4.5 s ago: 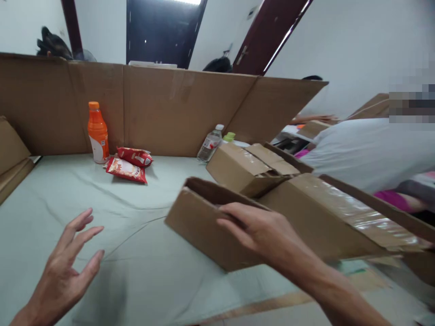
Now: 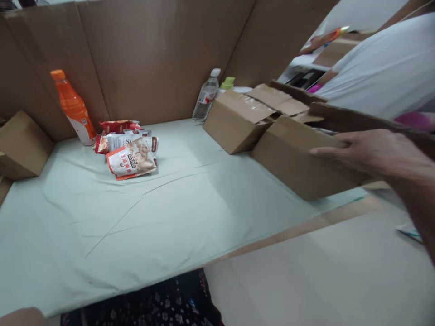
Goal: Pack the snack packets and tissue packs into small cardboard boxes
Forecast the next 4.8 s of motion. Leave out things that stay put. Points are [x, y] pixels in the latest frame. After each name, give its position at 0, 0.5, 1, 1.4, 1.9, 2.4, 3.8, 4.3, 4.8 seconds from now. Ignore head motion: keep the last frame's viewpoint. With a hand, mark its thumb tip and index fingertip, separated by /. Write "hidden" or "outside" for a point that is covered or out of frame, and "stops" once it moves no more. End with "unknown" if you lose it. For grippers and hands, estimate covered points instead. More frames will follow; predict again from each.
small cardboard box: hidden [178, 215] [139, 246] [151, 243] [116, 228] [103, 234] hidden outside outside
small cardboard box: [235, 122] [235, 122] [235, 122] [235, 122] [235, 122] [235, 122] [235, 122] [238, 121] [240, 182]
clear and red snack bag: hidden [182, 196] [144, 238] [158, 242] [210, 98] [164, 147] [162, 144] stops

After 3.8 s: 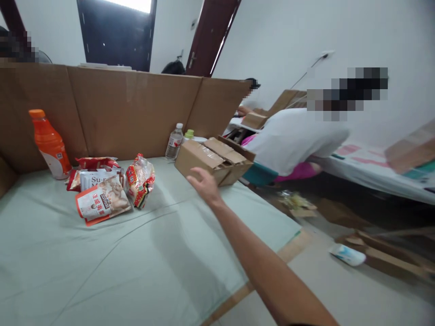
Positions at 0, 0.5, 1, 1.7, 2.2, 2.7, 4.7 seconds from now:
small cardboard box: [200, 163] [203, 167] [211, 230] outside outside outside [103, 307]
purple tissue pack: hidden hidden [227, 219] [173, 315] [165, 316] [208, 193] [163, 183]
purple tissue pack: hidden hidden [201, 201] [165, 209] stops
right hand: [186, 173]/[187, 168] [208, 160]/[211, 159] [245, 242]/[240, 238] outside/[147, 291] [175, 321]/[134, 277] [215, 188]/[209, 161] unknown

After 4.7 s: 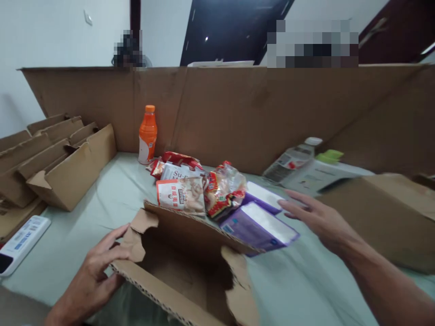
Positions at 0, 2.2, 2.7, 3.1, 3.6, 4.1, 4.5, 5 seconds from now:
small cardboard box: [190, 272] [74, 174] stops
small cardboard box: [387, 217] outside outside outside outside [181, 309] [180, 275] [172, 306]
white Super Meal pouches: hidden hidden hidden outside [188, 298] [191, 215] [192, 173] [183, 186]
red snack packet with food picture: hidden hidden hidden outside outside outside outside [163, 286]
left hand: [126, 263]/[132, 261] [129, 191]/[126, 184] [143, 250]/[147, 223] [121, 310]/[141, 307] outside [117, 288]/[134, 300] [113, 292]/[131, 293] [118, 287]/[133, 293]

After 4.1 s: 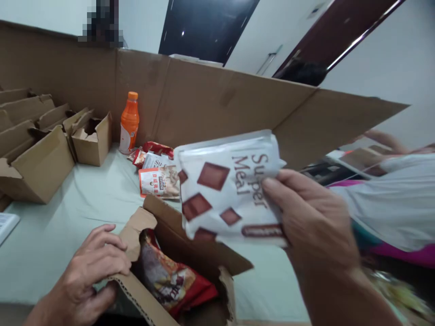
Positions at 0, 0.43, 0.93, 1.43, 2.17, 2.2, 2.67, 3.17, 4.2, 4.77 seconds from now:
small cardboard box: [177, 272] [176, 253] [173, 275] [166, 263] [168, 256] [169, 257] [174, 265] [179, 284] [181, 261] [183, 269]
purple tissue pack: [225, 181] [225, 181] [225, 181] [225, 181] [225, 181] [225, 181] [225, 181] [225, 181] [220, 185] [228, 209]
purple tissue pack: [217, 206] [217, 206] [217, 206] [217, 206] [217, 206] [217, 206] [216, 205] [233, 263] [160, 250] [160, 249]
white Super Meal pouches: [171, 200] [171, 162] [164, 175] stops
red snack packet with food picture: [173, 281] [173, 281] [151, 263] [217, 162] [181, 156] stops
left hand: [110, 272]/[129, 278] [105, 277]/[125, 273] [111, 271]/[127, 272] [104, 263]/[119, 263] [105, 262]/[127, 250] [104, 261]/[127, 250] [106, 274]/[131, 261] [121, 283]/[145, 273] [141, 300]/[143, 261] [135, 291]/[142, 259]

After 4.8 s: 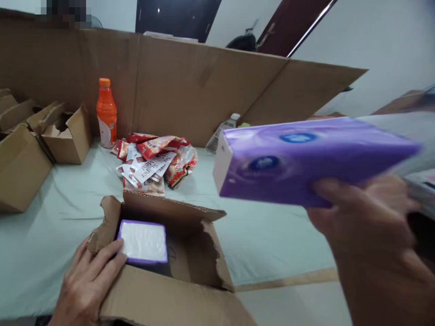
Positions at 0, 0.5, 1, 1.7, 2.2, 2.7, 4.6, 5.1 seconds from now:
small cardboard box: [167, 258] [164, 296] [165, 281] [196, 281] [187, 273] [199, 253] [274, 160] [273, 166]
purple tissue pack: [207, 193] [222, 254] [188, 258] [189, 261] [189, 261] hidden hidden hidden
left hand: [119, 289]/[126, 256] [114, 288]/[126, 263] [114, 289]/[126, 260] [105, 291]/[128, 274] [117, 283]/[128, 246] [120, 245]/[132, 226] [140, 244]/[145, 231] [136, 256]/[146, 239]

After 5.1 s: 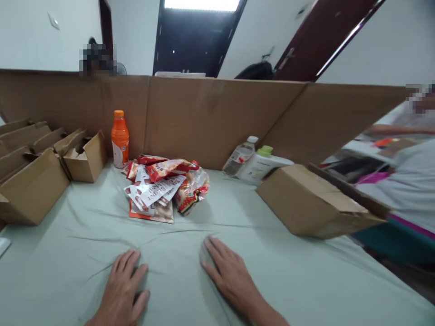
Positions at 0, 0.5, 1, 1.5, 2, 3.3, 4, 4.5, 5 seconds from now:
small cardboard box: [33, 188] [33, 188] [33, 188] [41, 192] [102, 224] [127, 246] stops
red snack packet with food picture: [170, 168] [170, 168] [170, 168] [170, 168] [170, 168] [170, 168] [167, 172] [164, 172] [188, 206]
left hand: [138, 288]/[150, 270] [110, 229]/[117, 218] [80, 180]/[80, 171] [23, 181]/[26, 176] [73, 253]/[88, 250] [76, 261]/[78, 237] unknown
right hand: [207, 262]/[203, 245] [128, 296]/[121, 263] [131, 296]/[124, 269] [132, 289]/[123, 268] [165, 248]/[159, 243] [177, 211]/[176, 206] [181, 171]/[178, 173] [163, 171]/[166, 166] [196, 201]/[188, 202]

